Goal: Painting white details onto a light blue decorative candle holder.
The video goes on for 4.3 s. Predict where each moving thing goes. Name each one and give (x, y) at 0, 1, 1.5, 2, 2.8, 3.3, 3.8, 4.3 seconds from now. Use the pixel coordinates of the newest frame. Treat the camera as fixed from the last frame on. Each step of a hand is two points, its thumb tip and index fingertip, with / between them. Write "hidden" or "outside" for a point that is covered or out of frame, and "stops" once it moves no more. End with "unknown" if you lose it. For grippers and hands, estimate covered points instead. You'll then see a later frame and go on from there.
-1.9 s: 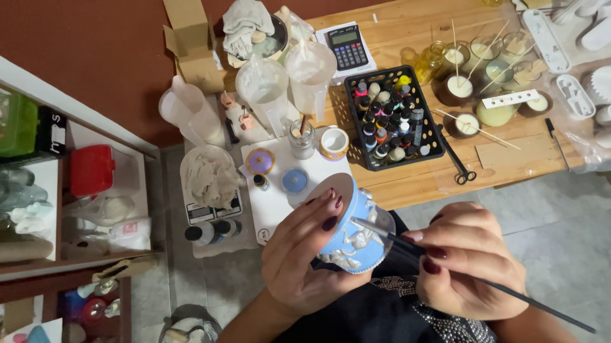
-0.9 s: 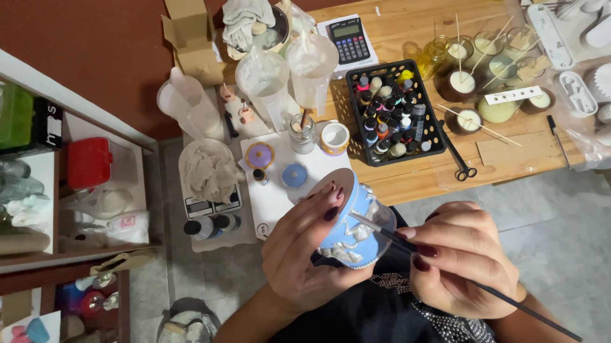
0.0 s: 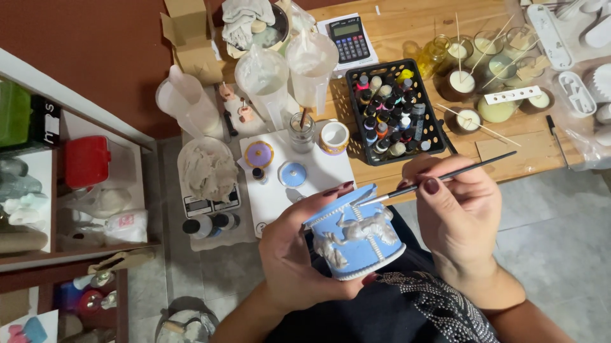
light blue decorative candle holder: (356, 233) (359, 234) (356, 222) stops
thin black paintbrush: (437, 179) (452, 214) (477, 267) (478, 266) (480, 267) (473, 271) stops
left hand: (367, 272)/(330, 202) (369, 275)/(336, 200) (371, 252)/(344, 206) (371, 252)/(346, 207) (371, 251)/(347, 203) stops
right hand: (428, 187)/(426, 183) (451, 211)/(459, 209) (429, 241)/(450, 243) (429, 241)/(451, 243) (430, 244)/(453, 243) (421, 247)/(445, 249) (423, 246)/(446, 248) (429, 244)/(449, 249)

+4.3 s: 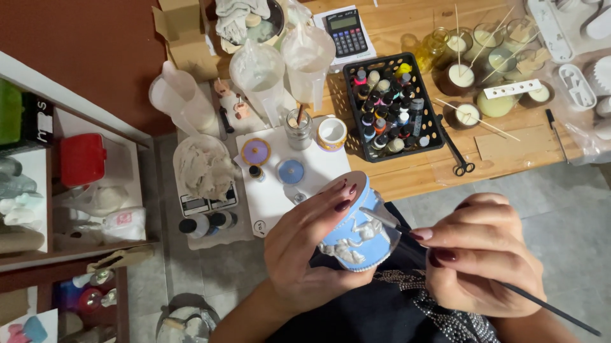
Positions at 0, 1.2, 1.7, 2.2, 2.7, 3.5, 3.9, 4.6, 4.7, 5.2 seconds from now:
light blue decorative candle holder: (359, 222) (358, 224) (360, 228) (360, 231) (378, 232) (248, 226) (260, 224) (266, 220) (271, 214) (362, 194)
thin black paintbrush: (475, 272) (483, 266) (485, 258) (489, 254) (501, 199) (335, 200) (316, 210) (339, 193) (362, 176) (519, 220)
left hand: (373, 247)/(345, 201) (371, 249)/(346, 203) (374, 255)/(346, 207) (376, 261)/(345, 209) (389, 276)/(350, 202) (265, 248)/(221, 223) (277, 246)/(235, 216) (282, 242)/(243, 209) (286, 239)/(248, 202) (365, 227)/(338, 162)
right hand: (431, 244)/(453, 250) (437, 243)/(453, 245) (438, 236)/(457, 238) (441, 231)/(461, 235) (489, 202)/(497, 196) (325, 205)/(326, 201) (309, 214)/(311, 208) (332, 195)/(333, 194) (372, 171)/(371, 170) (488, 213)/(536, 202)

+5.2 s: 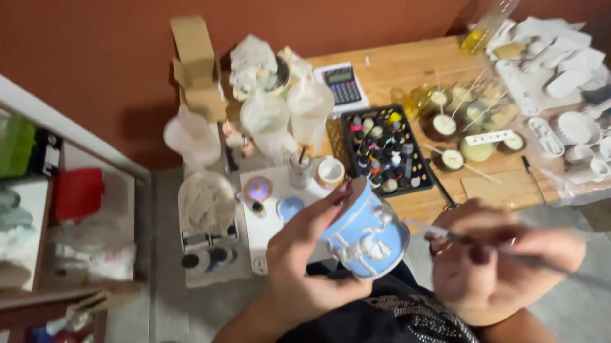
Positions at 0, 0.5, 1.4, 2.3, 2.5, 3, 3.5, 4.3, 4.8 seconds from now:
light blue decorative candle holder: (364, 230) (394, 243) (399, 244) (396, 246) (397, 245) (394, 245) (393, 250) (399, 255) (398, 255)
thin black paintbrush: (506, 254) (522, 297) (532, 291) (514, 302) (492, 305) (485, 304) (521, 301) (529, 304) (530, 305)
left hand: (367, 262)/(343, 200) (391, 275)/(373, 209) (393, 270)/(379, 209) (394, 277)/(379, 217) (395, 278)/(380, 216) (398, 278)/(379, 217) (389, 277)/(377, 220) (397, 281)/(377, 231) (397, 281)/(377, 230)
right hand: (478, 247)/(518, 238) (452, 261)/(502, 272) (487, 267)/(527, 273) (448, 265)/(497, 275) (443, 281)/(489, 287) (436, 275)/(486, 287) (459, 264)/(504, 276) (450, 268)/(501, 278) (451, 268)/(504, 278)

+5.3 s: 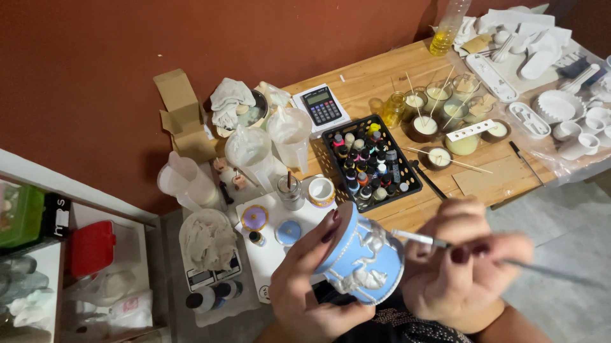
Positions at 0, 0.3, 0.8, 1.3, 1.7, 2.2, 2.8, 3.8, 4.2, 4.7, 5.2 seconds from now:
light blue decorative candle holder: (361, 254) (363, 252) (350, 244) (349, 244) (350, 242) (354, 255) (349, 255) (347, 255) (349, 261) stops
thin black paintbrush: (498, 259) (492, 280) (448, 286) (413, 296) (404, 303) (457, 266) (427, 190) (431, 201) (412, 205) (409, 201) (410, 207)
left hand: (372, 290)/(332, 237) (380, 283)/(331, 224) (368, 273)/(328, 219) (372, 273)/(331, 224) (375, 274)/(329, 225) (372, 278)/(331, 221) (374, 282)/(330, 215) (368, 284)/(327, 214) (364, 297)/(333, 218) stops
right hand: (459, 251)/(481, 248) (454, 273)/(482, 269) (403, 270)/(416, 265) (381, 278)/(395, 279) (371, 286)/(386, 288) (421, 269)/(430, 251) (383, 212)/(383, 220) (409, 216)/(405, 212) (388, 226)/(385, 222) (382, 224)/(382, 218) (383, 230)/(383, 225)

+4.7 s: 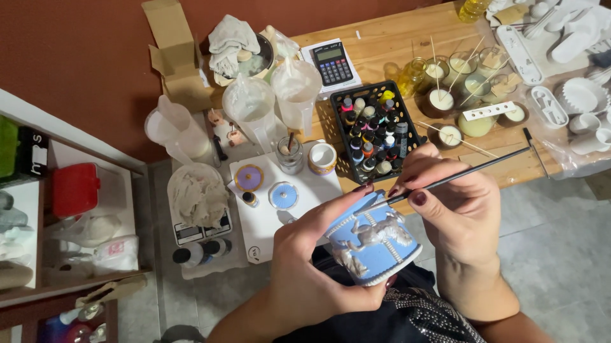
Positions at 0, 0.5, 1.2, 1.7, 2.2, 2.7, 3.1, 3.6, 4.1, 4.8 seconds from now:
light blue decorative candle holder: (372, 236) (370, 237) (363, 229) (362, 235) (362, 236) (360, 234) (349, 231) (350, 231) (348, 231) (357, 234)
thin black paintbrush: (448, 178) (448, 186) (483, 248) (482, 242) (481, 242) (482, 205) (456, 173) (451, 177) (447, 177) (492, 229)
left hand: (384, 277)/(365, 187) (382, 275)/(362, 188) (381, 257)/(352, 179) (386, 269)/(358, 183) (385, 270)/(360, 185) (383, 268)/(353, 186) (378, 263)/(342, 186) (376, 264)/(341, 187) (377, 265)/(343, 187) (370, 264)/(358, 194)
right hand: (412, 200)/(412, 193) (412, 207)/(412, 201) (421, 221)/(435, 218) (397, 215)/(407, 215) (396, 216)/(405, 218) (431, 205)/(429, 201) (402, 186)/(395, 189) (391, 192)/(385, 189) (387, 188)/(384, 191) (437, 232)/(433, 213)

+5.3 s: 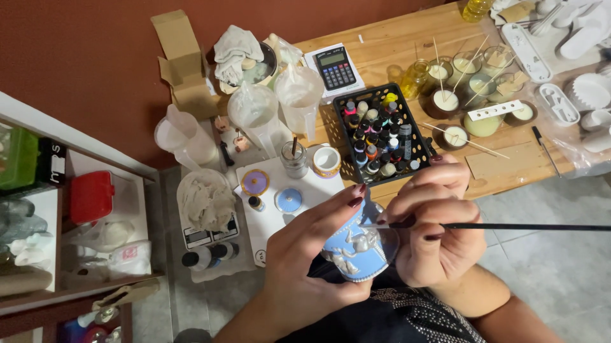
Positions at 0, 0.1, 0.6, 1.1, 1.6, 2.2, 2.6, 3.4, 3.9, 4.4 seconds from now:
light blue decorative candle holder: (358, 236) (358, 237) (355, 218) (354, 196) (348, 196) (354, 207) (350, 195) (338, 192) (290, 206) (290, 207)
thin black paintbrush: (485, 226) (488, 224) (554, 214) (393, 144) (414, 182) (386, 157) (415, 186) (432, 160) (360, 201) (346, 206)
left hand: (373, 263)/(358, 199) (373, 263)/(358, 201) (359, 261)/(347, 237) (359, 227)/(325, 185) (351, 222)/(335, 171) (370, 232)/(333, 184) (358, 218)/(334, 174) (346, 210)/(348, 201) (301, 213)/(292, 207) (303, 214)/(291, 207)
right hand: (422, 230)/(424, 215) (429, 231)/(428, 216) (586, 219)/(563, 218) (402, 138)/(369, 134) (417, 186)/(385, 162) (413, 150)/(374, 144) (424, 186)/(386, 160) (426, 187)/(427, 166) (354, 209)/(350, 204) (339, 214)/(340, 210)

